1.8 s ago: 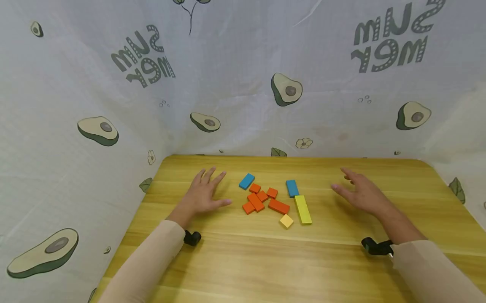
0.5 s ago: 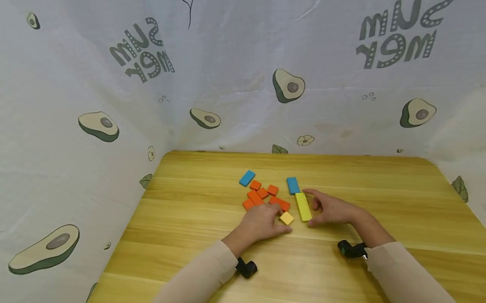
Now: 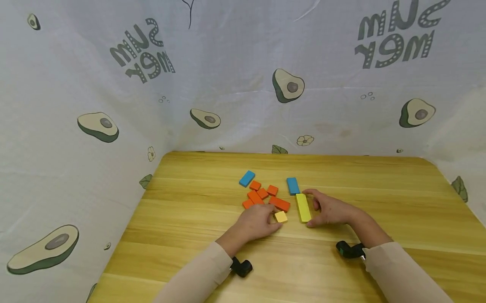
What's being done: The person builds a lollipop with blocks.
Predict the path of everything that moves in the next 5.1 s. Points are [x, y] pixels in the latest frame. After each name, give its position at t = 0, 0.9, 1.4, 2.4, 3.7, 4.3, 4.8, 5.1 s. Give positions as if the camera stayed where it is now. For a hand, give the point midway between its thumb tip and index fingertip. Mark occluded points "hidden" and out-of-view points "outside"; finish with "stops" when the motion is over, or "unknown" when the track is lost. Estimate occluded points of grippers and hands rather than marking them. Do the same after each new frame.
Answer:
long yellow block: [303, 208] [303, 208] [304, 207] [275, 231] [269, 228] stops
yellow square block: [281, 217] [270, 207] stops
orange square block: [248, 204] [241, 195] stops
left hand: [289, 222] [279, 209] [276, 207] [276, 207] [276, 206] [276, 206] [280, 210] [281, 216]
right hand: [313, 210] [312, 210] [314, 210] [284, 231] [281, 235] stops

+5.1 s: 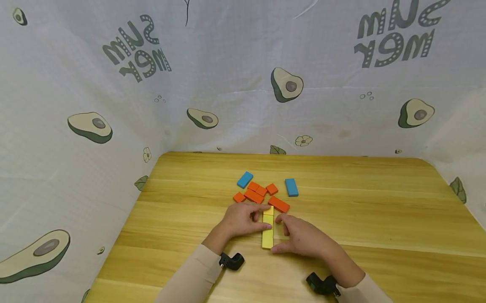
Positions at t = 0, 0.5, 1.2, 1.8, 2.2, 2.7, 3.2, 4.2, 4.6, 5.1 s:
long yellow block: [267, 232] [268, 232] [269, 233] [269, 236] [270, 238] [271, 243] stops
yellow square block: [268, 210] [269, 210] [270, 212] [270, 213] [271, 215] [272, 220] stops
left hand: [280, 218] [281, 219] [282, 220] [283, 222] [283, 226] stops
right hand: [282, 238] [294, 217] [298, 212] [297, 212] [297, 212] [297, 212] [297, 212] [295, 210] [294, 207] [290, 209]

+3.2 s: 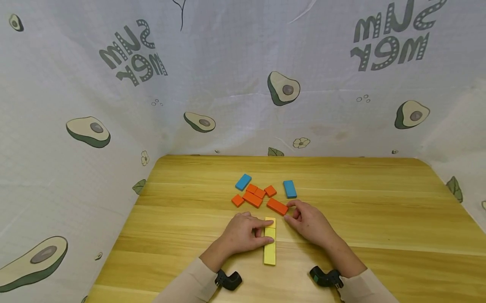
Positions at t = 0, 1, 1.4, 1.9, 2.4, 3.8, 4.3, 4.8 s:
right hand: [295, 214] [293, 212] [292, 209] [288, 211] [287, 214] [287, 212] [291, 204] [281, 187]

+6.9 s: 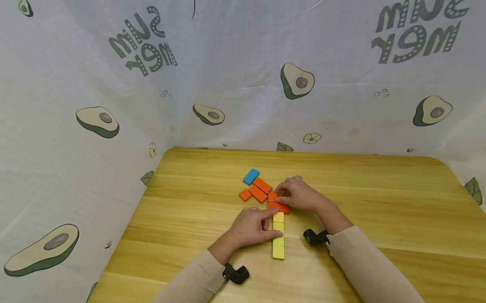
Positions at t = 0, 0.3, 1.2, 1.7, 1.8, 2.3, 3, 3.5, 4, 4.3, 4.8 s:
orange square block: [267, 188] [267, 188] [267, 188] [268, 185] [270, 184] [277, 183] [278, 183] [284, 189] [283, 196] stops
right hand: [285, 199] [284, 198] [281, 191] [275, 184] [277, 182] [286, 181] [289, 184] [295, 190] [295, 198] stops

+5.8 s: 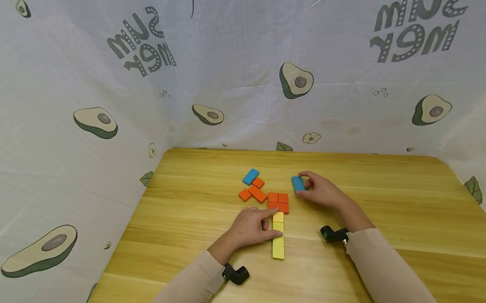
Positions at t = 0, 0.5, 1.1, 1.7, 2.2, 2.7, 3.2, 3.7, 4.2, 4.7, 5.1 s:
blue rectangular block: [298, 184] [299, 185] [296, 189] [293, 196] stops
orange rectangular block: [257, 194] [257, 194] [257, 194] [257, 194] [257, 194] [257, 194] [258, 193] [259, 194] [258, 196] [252, 205] [259, 197]
orange square block: [245, 194] [245, 194] [245, 194] [245, 194] [245, 194] [245, 194] [245, 194] [245, 194] [245, 194] [245, 194] [260, 184]
left hand: [291, 223] [291, 223] [291, 223] [291, 224] [291, 224] [285, 213] [267, 196] [267, 195] [267, 199] [260, 207] [268, 198]
right hand: [306, 185] [308, 185] [306, 190] [304, 196] stops

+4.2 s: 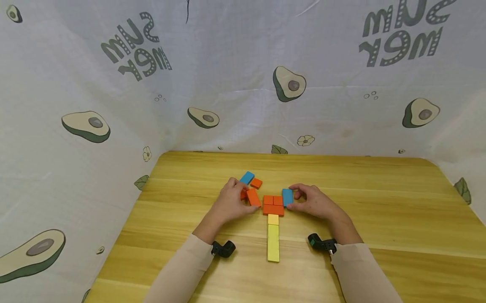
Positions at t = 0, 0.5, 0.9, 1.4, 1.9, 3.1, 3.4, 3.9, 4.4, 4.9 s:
orange rectangular block: [254, 198] [247, 207] [254, 199] [258, 195] stops
orange square block: [244, 194] [244, 194] [254, 185] [256, 181] stops
orange square block: [256, 183] [256, 183] [258, 179] [261, 175] stops
left hand: [262, 201] [255, 209] [263, 200] [267, 195] [268, 195] [268, 196] [268, 196] [268, 196] [268, 196] [266, 183]

